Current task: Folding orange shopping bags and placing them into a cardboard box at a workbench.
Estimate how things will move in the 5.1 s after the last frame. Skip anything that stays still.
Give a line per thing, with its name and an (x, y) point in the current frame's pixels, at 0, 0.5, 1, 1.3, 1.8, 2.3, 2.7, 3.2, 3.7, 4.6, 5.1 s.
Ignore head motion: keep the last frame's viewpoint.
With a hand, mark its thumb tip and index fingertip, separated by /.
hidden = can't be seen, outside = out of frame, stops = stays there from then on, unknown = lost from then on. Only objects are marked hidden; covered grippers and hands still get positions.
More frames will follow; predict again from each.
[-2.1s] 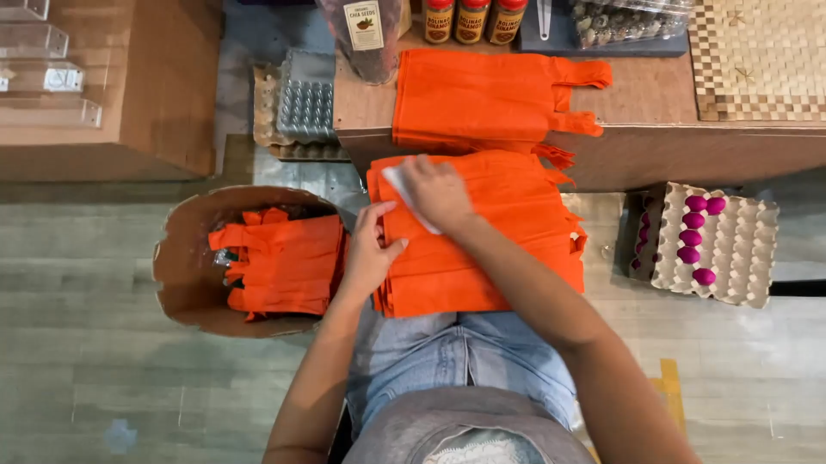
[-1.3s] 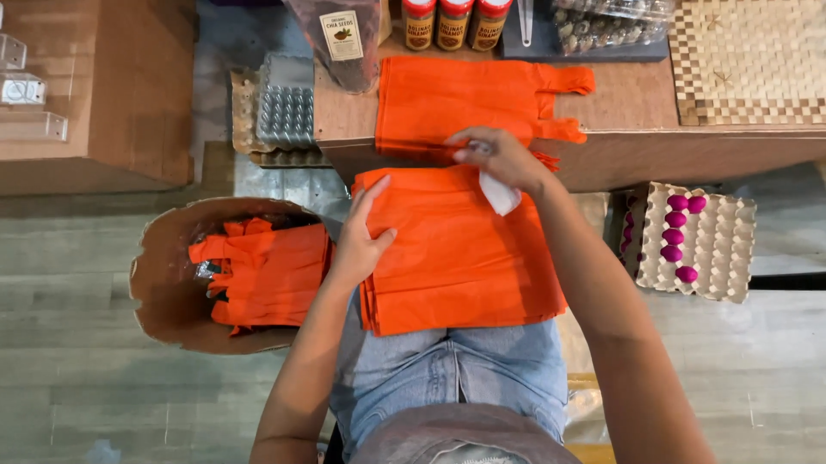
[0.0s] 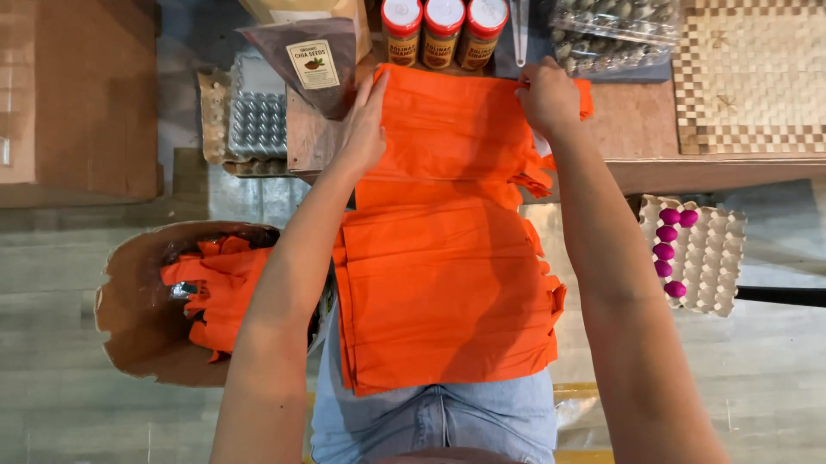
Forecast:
white wiping cloth: (541, 142) (529, 147) (529, 149) (528, 147) (529, 159) (477, 151) (436, 144) (431, 150) hidden hidden (386, 263)
orange shopping bag: (458, 129) (447, 126) (447, 127) (447, 123) (455, 132) (441, 137) (437, 139) (453, 138) stops
left hand: (376, 130)/(384, 70) (374, 126)/(379, 69) (378, 130)/(379, 73) (374, 124)/(385, 76) (389, 135)/(397, 95) (376, 173)/(351, 160) (378, 186)/(362, 186) (378, 190)/(368, 189) (379, 198)/(351, 186) (374, 209)/(368, 207) (366, 263)/(348, 250)
right hand: (520, 88)/(522, 84) (512, 90)/(517, 86) (513, 93)/(516, 87) (514, 91)/(514, 85) (521, 108)/(509, 84) (500, 100)/(488, 89) (407, 98)/(402, 85) (424, 152)/(430, 157) (398, 123)/(386, 105) (416, 116)/(389, 100) (375, 210)/(360, 195)

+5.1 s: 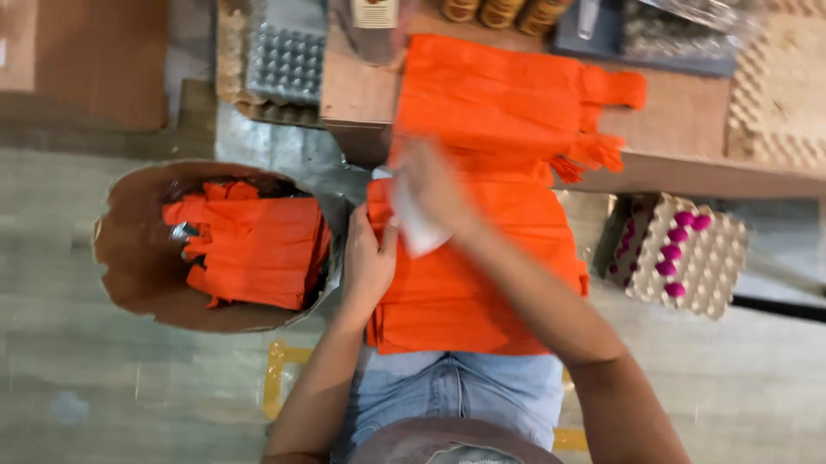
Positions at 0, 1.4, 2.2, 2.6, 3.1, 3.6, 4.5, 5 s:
white wiping cloth: (416, 222) (419, 225) (391, 307) (573, 301) (643, 298) (444, 229) (441, 317) (571, 315)
left hand: (394, 219)/(375, 204) (385, 277)/(385, 244) (391, 330)/(382, 275) (400, 327)/(383, 274) (394, 350)/(388, 294) (385, 350)/(376, 294) (402, 366)/(402, 360) (397, 373)/(403, 371)
right hand: (412, 165)/(398, 147) (426, 262)/(406, 224) (410, 342)/(389, 314) (564, 337)/(568, 300) (649, 331)/(643, 304) (459, 236)/(449, 214) (448, 340)/(436, 333) (569, 332)/(568, 323)

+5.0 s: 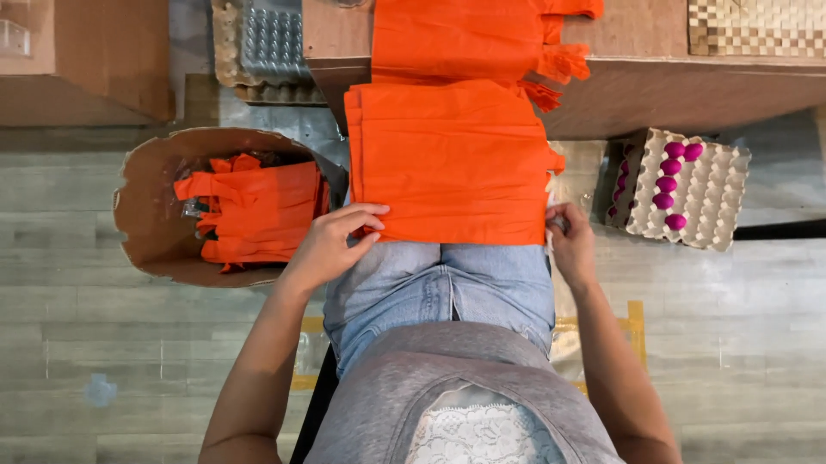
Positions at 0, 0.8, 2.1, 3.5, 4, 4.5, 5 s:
white wiping cloth: (551, 206) (488, 231) (452, 235) (449, 230) (448, 226) (454, 221) (682, 168)
orange shopping bag: (452, 165) (451, 159) (448, 161) (449, 160) (450, 160) (449, 161) (502, 142)
left hand: (378, 235)/(382, 231) (371, 225)/(382, 216) (381, 216)/(379, 205) (393, 222)/(389, 204) (388, 231)/(391, 205) (381, 203)/(390, 197) (376, 136)/(398, 123)
right hand: (552, 224)/(548, 214) (477, 233)/(479, 228) (433, 230)/(439, 224) (426, 215)/(426, 210) (430, 212)/(429, 206) (426, 234)/(434, 210) (674, 158)/(662, 132)

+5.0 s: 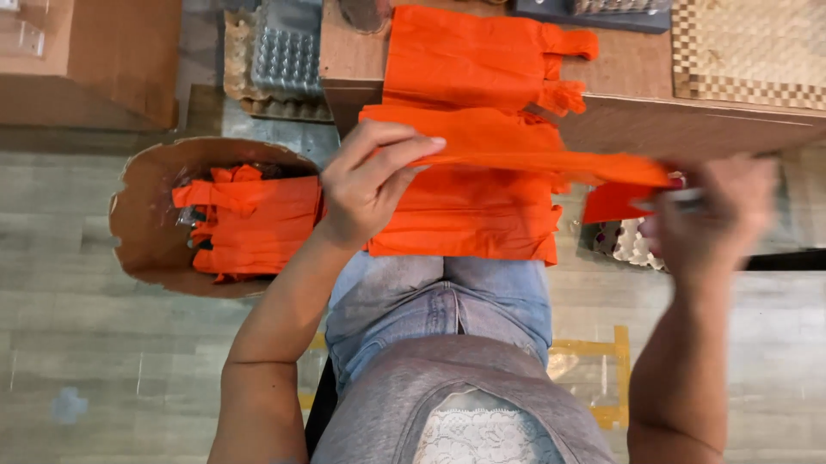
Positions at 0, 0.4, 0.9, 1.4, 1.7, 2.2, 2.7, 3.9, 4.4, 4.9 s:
white wiping cloth: (678, 197) (758, 162) (381, 144) (582, 133) (442, 113) (531, 154) (395, 224) (587, 97) (534, 13) outside
orange shopping bag: (516, 165) (535, 168) (462, 206) (461, 200) (461, 200) (454, 192) (462, 193) (462, 129) (468, 78) (459, 59)
left hand: (414, 151)/(436, 142) (398, 91)/(396, 106) (381, 143)/(382, 139) (373, 127)/(373, 140) (389, 127)/(384, 137) (383, 129)/(380, 135) (386, 126)/(380, 124) (410, 23)/(405, 18) outside (384, 69)/(346, 51)
right hand: (669, 187)/(660, 164) (702, 101)/(738, 98) (384, 137)/(385, 128) (586, 123)/(595, 129) (456, 110)/(450, 97) (540, 158)/(542, 152) (409, 237)/(404, 221) (562, 85)/(557, 77) (536, 14)/(534, 11) (538, 6)/outside

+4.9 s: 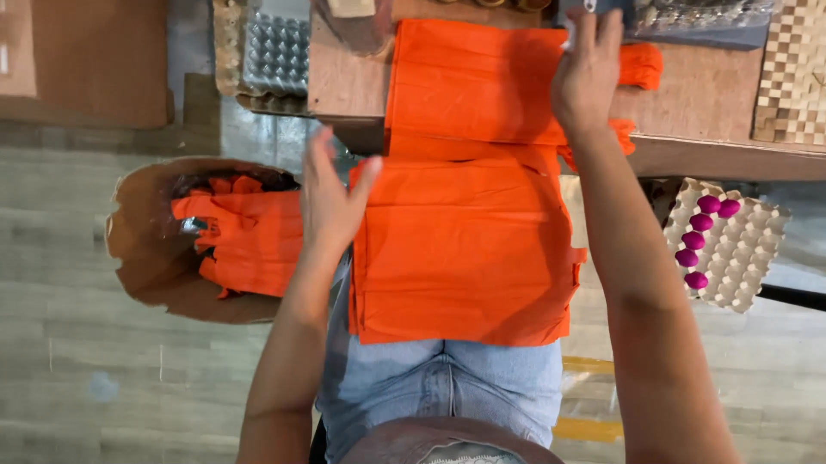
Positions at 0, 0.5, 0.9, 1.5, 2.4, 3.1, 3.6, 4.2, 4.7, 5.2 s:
white wiping cloth: (568, 36) (358, 171) (505, 188) (479, 200) (376, 305) (561, 310) (612, 335) (526, 341) (590, 335) outside
orange shopping bag: (465, 253) (465, 253) (465, 253) (465, 253) (465, 253) (465, 253) (465, 253) (471, 212) (473, 215) (558, 276)
left hand: (373, 161)/(329, 129) (369, 217)/(359, 187) (376, 219)/(372, 193) (387, 285)/(377, 226) (383, 336)/(365, 269) (376, 334)/(360, 262) (374, 361)/(377, 352) (375, 345)/(376, 343) (376, 390)/(387, 389) (336, 419)/(342, 418)
right hand: (582, 56)/(571, 13) (367, 185)/(364, 166) (504, 160)/(515, 139) (497, 181)/(505, 167) (381, 277)/(383, 268) (571, 287)/(571, 283) (630, 325)/(629, 317) (504, 356)/(508, 349) (573, 353)/(571, 340) (795, 416)/(791, 366)

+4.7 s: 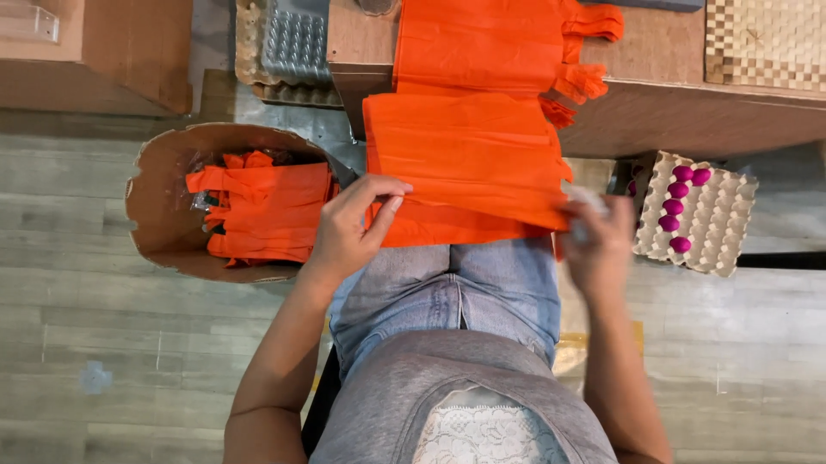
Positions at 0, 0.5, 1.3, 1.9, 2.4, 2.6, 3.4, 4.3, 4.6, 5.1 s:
white wiping cloth: (582, 206) (766, 131) (424, 149) (594, 112) (477, 155) (552, 151) (528, 199) (587, 90) (625, 46) outside
orange shopping bag: (471, 168) (550, 201) (471, 189) (468, 180) (468, 174) (466, 166) (460, 165) (479, 149) (498, 79) (486, 33)
left hand: (402, 198)/(412, 193) (381, 142)/(384, 153) (381, 121)/(385, 133) (378, 101)/(384, 122) (386, 101)/(388, 111) (377, 88)/(380, 97) (386, 135)/(388, 122) (466, 103)/(515, 83) (440, 45)/outside (428, 26)/outside
right hand: (569, 230)/(566, 211) (746, 170)/(737, 132) (431, 133)/(427, 114) (612, 95)/(616, 74) (495, 139)/(484, 119) (568, 120)/(574, 118) (538, 182)/(539, 176) (564, 94)/(552, 76) (591, 26)/(598, 24) outside

